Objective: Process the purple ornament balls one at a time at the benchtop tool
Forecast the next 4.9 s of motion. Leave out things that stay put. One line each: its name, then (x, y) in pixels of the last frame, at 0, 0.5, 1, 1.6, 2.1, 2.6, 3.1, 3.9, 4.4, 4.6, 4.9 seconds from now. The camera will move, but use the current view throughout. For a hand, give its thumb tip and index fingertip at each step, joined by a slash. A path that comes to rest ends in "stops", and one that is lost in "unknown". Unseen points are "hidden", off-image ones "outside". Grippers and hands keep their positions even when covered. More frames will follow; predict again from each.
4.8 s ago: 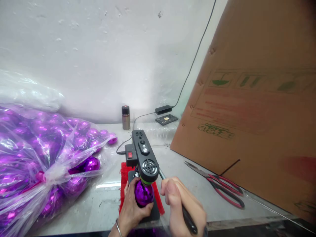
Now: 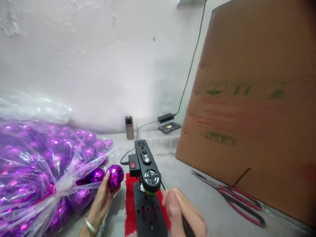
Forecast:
shiny purple ornament ball: (115, 175) (142, 206) (147, 204) (136, 199) (145, 204) (149, 207) stops
black-handled drill press lever: (181, 217) (182, 219) (183, 219) (183, 216) (181, 213) (182, 215) (182, 225) (182, 227) stops
left hand: (111, 170)/(115, 170) (146, 211)/(135, 190) (153, 212)/(142, 189) (134, 197)/(129, 187) (152, 214)/(138, 190) (155, 219)/(142, 192) stops
right hand: (170, 190)/(167, 217) (170, 193)/(168, 219) (171, 196)/(170, 218) (170, 190)/(171, 217) (169, 187)/(170, 216) (169, 189)/(168, 214) (172, 201)/(165, 217) (174, 201)/(164, 216) (175, 202)/(164, 217) stops

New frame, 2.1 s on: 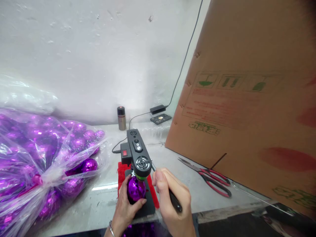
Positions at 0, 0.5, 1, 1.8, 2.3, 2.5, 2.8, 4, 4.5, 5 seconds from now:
shiny purple ornament ball: (136, 188) (140, 190) (141, 191) (141, 191) (142, 190) (141, 191) (141, 191) (130, 213) hidden hidden
shiny purple ornament ball: (89, 167) (89, 167) (89, 167) (89, 167) (89, 167) (89, 167) (89, 167) (89, 167) (89, 167) (93, 158)
black-handled drill press lever: (169, 193) (170, 194) (169, 203) (169, 204) (169, 205) (169, 205) (169, 205) (168, 197) hidden hidden
left hand: (142, 196)/(130, 176) (145, 200)/(134, 178) (144, 199)/(134, 179) (145, 199)/(135, 179) (145, 198)/(135, 178) (145, 198)/(135, 178) (144, 198)/(136, 178) (139, 210)/(127, 190) (106, 171)/(105, 167) (99, 163)/(101, 154)
right hand: (159, 172)/(160, 196) (160, 173)/(157, 194) (161, 184)/(154, 197) (163, 184)/(154, 197) (164, 184)/(153, 197) (164, 185)/(153, 198) (163, 186)/(153, 198) (162, 177)/(154, 193) unknown

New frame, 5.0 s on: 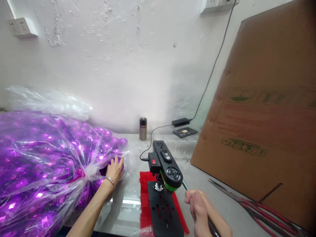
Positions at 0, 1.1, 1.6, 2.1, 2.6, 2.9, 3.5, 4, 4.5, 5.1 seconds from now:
shiny purple ornament ball: (117, 163) (145, 193) (158, 202) (152, 199) (158, 203) (161, 206) (164, 206) stops
black-handled drill press lever: hidden (207, 208) (207, 208) (208, 210) (208, 210) (207, 210) (208, 208) (209, 214) (206, 222) (206, 224)
left hand: (121, 169)/(123, 160) (139, 185)/(142, 183) (163, 210)/(151, 188) (150, 197)/(145, 188) (162, 208)/(151, 188) (165, 214)/(156, 191) (169, 215)/(158, 190) (170, 216)/(158, 191) (169, 216)/(160, 193) (169, 216)/(160, 193)

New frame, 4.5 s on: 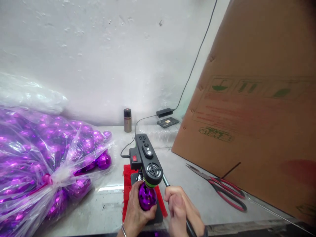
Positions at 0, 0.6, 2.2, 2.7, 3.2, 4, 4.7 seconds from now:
shiny purple ornament ball: (148, 196) (148, 196) (140, 214) hidden hidden hidden hidden
shiny purple ornament ball: (104, 161) (104, 161) (104, 161) (104, 161) (108, 158) (144, 197) (147, 195)
black-handled drill press lever: (182, 214) (182, 215) (185, 209) hidden hidden (185, 206) (182, 215)
left hand: (151, 203)/(142, 183) (150, 203)/(143, 183) (149, 213)/(140, 191) (114, 176)/(118, 170) (111, 163)/(109, 150) (147, 210)/(138, 185) (146, 206)/(139, 183)
right hand: (176, 192)/(164, 208) (176, 193)/(165, 213) (175, 180)/(167, 202) unknown

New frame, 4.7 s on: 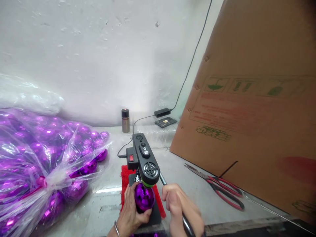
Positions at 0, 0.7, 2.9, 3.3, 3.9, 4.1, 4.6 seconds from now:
shiny purple ornament ball: (102, 155) (102, 155) (93, 157) (104, 152) (132, 197) (137, 200) (144, 199)
black-handled drill press lever: (179, 215) (179, 215) hidden (180, 203) (181, 204) (182, 205) (181, 207)
left hand: (144, 207)/(137, 183) (146, 209)/(137, 184) (116, 163)/(112, 158) (111, 149)/(106, 145) (136, 199)/(128, 182) (141, 205)/(132, 182) (150, 209)/(140, 182)
right hand: (172, 189)/(163, 206) (173, 194)/(162, 213) unknown

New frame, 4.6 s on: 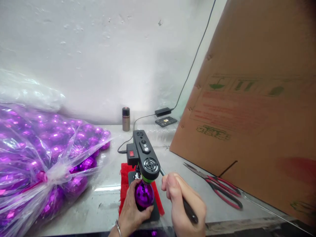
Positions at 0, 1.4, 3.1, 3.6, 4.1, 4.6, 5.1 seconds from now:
shiny purple ornament ball: hidden hidden (106, 145) (110, 150) (113, 155) (137, 190) (138, 191)
black-handled drill press lever: (182, 201) (178, 208) hidden hidden (181, 198) stops
right hand: (171, 176)/(166, 197) (174, 189)/(166, 213) unknown

